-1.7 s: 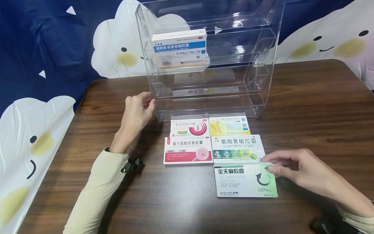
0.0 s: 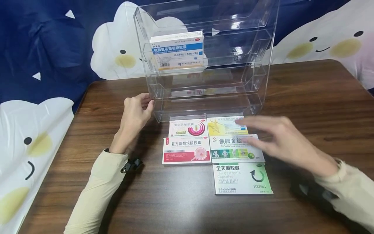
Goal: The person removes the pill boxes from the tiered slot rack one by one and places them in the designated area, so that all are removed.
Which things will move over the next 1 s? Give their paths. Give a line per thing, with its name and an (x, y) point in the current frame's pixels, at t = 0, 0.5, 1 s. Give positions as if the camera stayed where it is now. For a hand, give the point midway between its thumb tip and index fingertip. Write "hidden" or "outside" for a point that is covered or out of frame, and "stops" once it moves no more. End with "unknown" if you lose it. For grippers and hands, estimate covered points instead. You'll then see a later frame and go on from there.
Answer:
right hand: (243, 134) (218, 59) (206, 46)

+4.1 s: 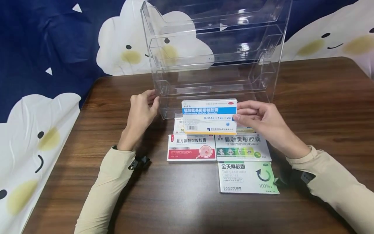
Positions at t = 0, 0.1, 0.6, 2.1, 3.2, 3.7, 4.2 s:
white and blue pill box with an orange stripe: hidden (209, 118) (204, 140) (193, 177) stops

